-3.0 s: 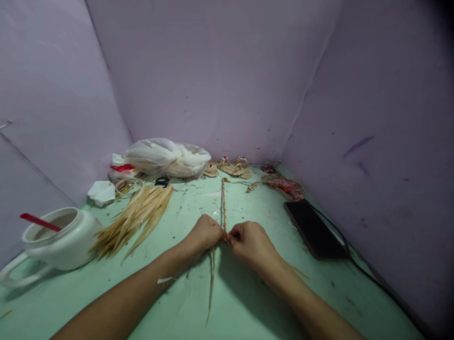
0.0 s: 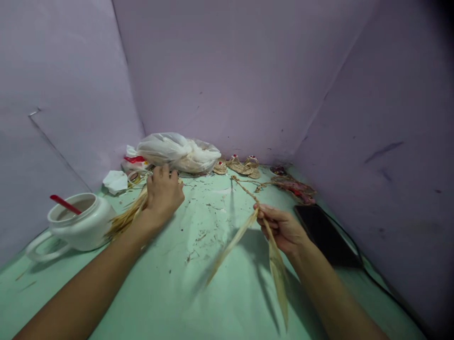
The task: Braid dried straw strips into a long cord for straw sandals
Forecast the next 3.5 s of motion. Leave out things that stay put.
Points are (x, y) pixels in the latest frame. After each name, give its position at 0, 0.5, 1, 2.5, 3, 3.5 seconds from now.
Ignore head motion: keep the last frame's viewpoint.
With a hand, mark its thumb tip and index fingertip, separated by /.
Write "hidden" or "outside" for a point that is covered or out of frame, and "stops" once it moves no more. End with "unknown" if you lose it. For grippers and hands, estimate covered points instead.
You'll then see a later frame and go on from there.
braided straw cord: (246, 191) (234, 202) (236, 206) (232, 207) (233, 204) (235, 207)
left hand: (186, 184)/(181, 176) (241, 231)/(239, 238) (232, 240)/(233, 243) unknown
right hand: (258, 210)/(256, 210) (232, 229)/(233, 236) (243, 238)/(241, 244) (233, 238)/(235, 238) (234, 238)/(236, 238) (244, 239)/(239, 243)

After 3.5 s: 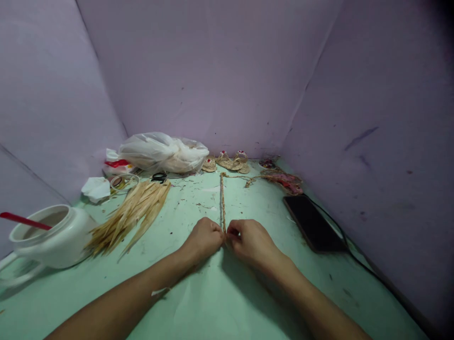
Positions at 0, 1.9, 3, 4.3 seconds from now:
left hand: (220, 240)/(218, 245) (222, 245)/(215, 255) (219, 239)/(220, 243) (168, 187)/(168, 189)
right hand: (234, 237)/(229, 240) (221, 237)/(224, 238) (224, 239)/(226, 238) (218, 241)/(228, 246)

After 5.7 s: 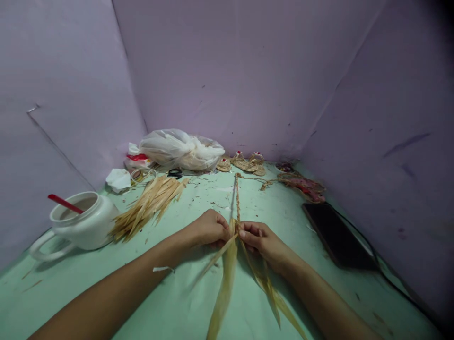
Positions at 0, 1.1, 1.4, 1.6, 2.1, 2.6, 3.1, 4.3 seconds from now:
dried straw strip: (227, 276) (213, 222) (216, 235) (213, 236) (214, 241) (209, 249) (206, 258) (207, 259)
split-off straw strip: hidden (175, 203) (154, 164) (160, 177) (179, 212) stops
left hand: (227, 241)/(228, 241) (195, 193)/(194, 198) (154, 157)/(153, 153) (177, 173)/(171, 173) (229, 232)/(231, 233) (232, 240)/(226, 245) (236, 236)/(229, 242) (239, 237)/(238, 243)
right hand: (235, 232)/(241, 240) (236, 235)/(246, 242) (243, 240)/(255, 244) (246, 236)/(256, 242) (239, 233)/(243, 238) (237, 236)/(243, 240) (232, 234)/(241, 239) (239, 238)/(241, 241)

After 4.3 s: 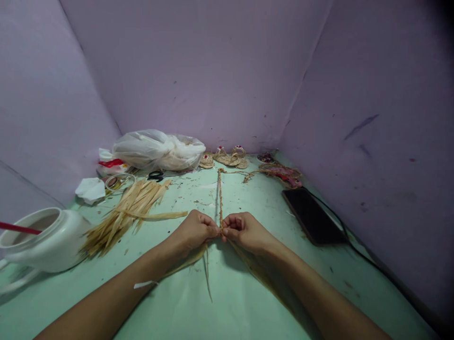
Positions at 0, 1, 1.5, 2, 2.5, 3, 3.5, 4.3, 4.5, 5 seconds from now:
dried straw strip: (190, 261) (194, 268) (196, 265) (180, 286) hidden hidden hidden hidden hidden hidden
left hand: (221, 233)/(220, 239) (225, 237)/(220, 240) (223, 237)/(221, 243) (218, 242)/(219, 251) (223, 246)/(222, 252) (218, 236)/(220, 240) (217, 240)/(215, 246) (221, 239)/(221, 242) (221, 241)/(222, 248) (212, 235)/(210, 245)
right hand: (221, 234)/(223, 237) (226, 224)/(229, 231) (221, 236)/(226, 240) (222, 234)/(224, 237) (218, 235)/(220, 233) (215, 232)/(216, 235) (225, 237)/(225, 243) (231, 217)/(230, 223) (218, 232)/(220, 241) (215, 229)/(222, 238)

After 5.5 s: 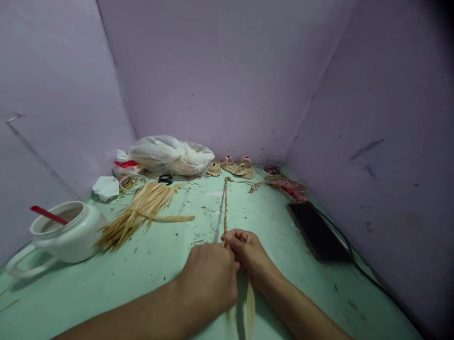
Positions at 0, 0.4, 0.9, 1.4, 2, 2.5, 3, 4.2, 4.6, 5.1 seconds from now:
braided straw cord: (226, 209) (226, 207) (226, 211) (227, 213) (225, 214) (223, 217) stops
left hand: (231, 262)/(228, 268) (230, 242)/(230, 249) (221, 247)/(219, 251) (223, 250)/(221, 252) (224, 247)/(222, 250) (217, 254)/(217, 261) (226, 281)/(226, 268) (217, 256)/(213, 259) (221, 258)/(218, 259) (221, 258)/(218, 262)
right hand: (222, 236)/(226, 244) (221, 235)/(225, 245) (227, 245)/(226, 248) (224, 260)/(222, 269) (233, 229)/(234, 239) (226, 253)/(227, 255) (223, 250)/(224, 251) (224, 254)/(224, 256) (230, 252)/(228, 254) (226, 267)/(222, 275)

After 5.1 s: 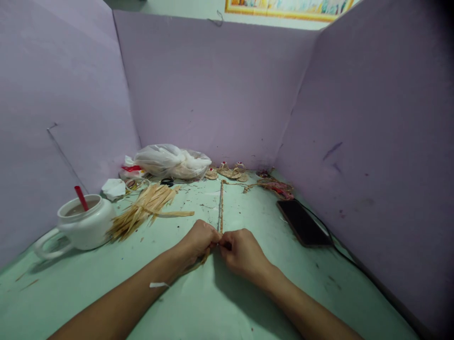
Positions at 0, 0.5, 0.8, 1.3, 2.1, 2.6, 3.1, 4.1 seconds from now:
left hand: (219, 241)/(216, 243) (219, 242)/(217, 244) (216, 241)/(215, 246) (226, 256)/(223, 260) (220, 241)/(214, 241) (219, 241)/(215, 240) (220, 242)/(219, 243) (198, 237)/(197, 243)
right hand: (222, 248)/(220, 255) (221, 236)/(224, 241) (224, 240)/(226, 241) (221, 238)/(225, 237) (224, 239)/(223, 241) (226, 249)/(225, 256) (225, 228)/(228, 240) (218, 240)/(223, 246)

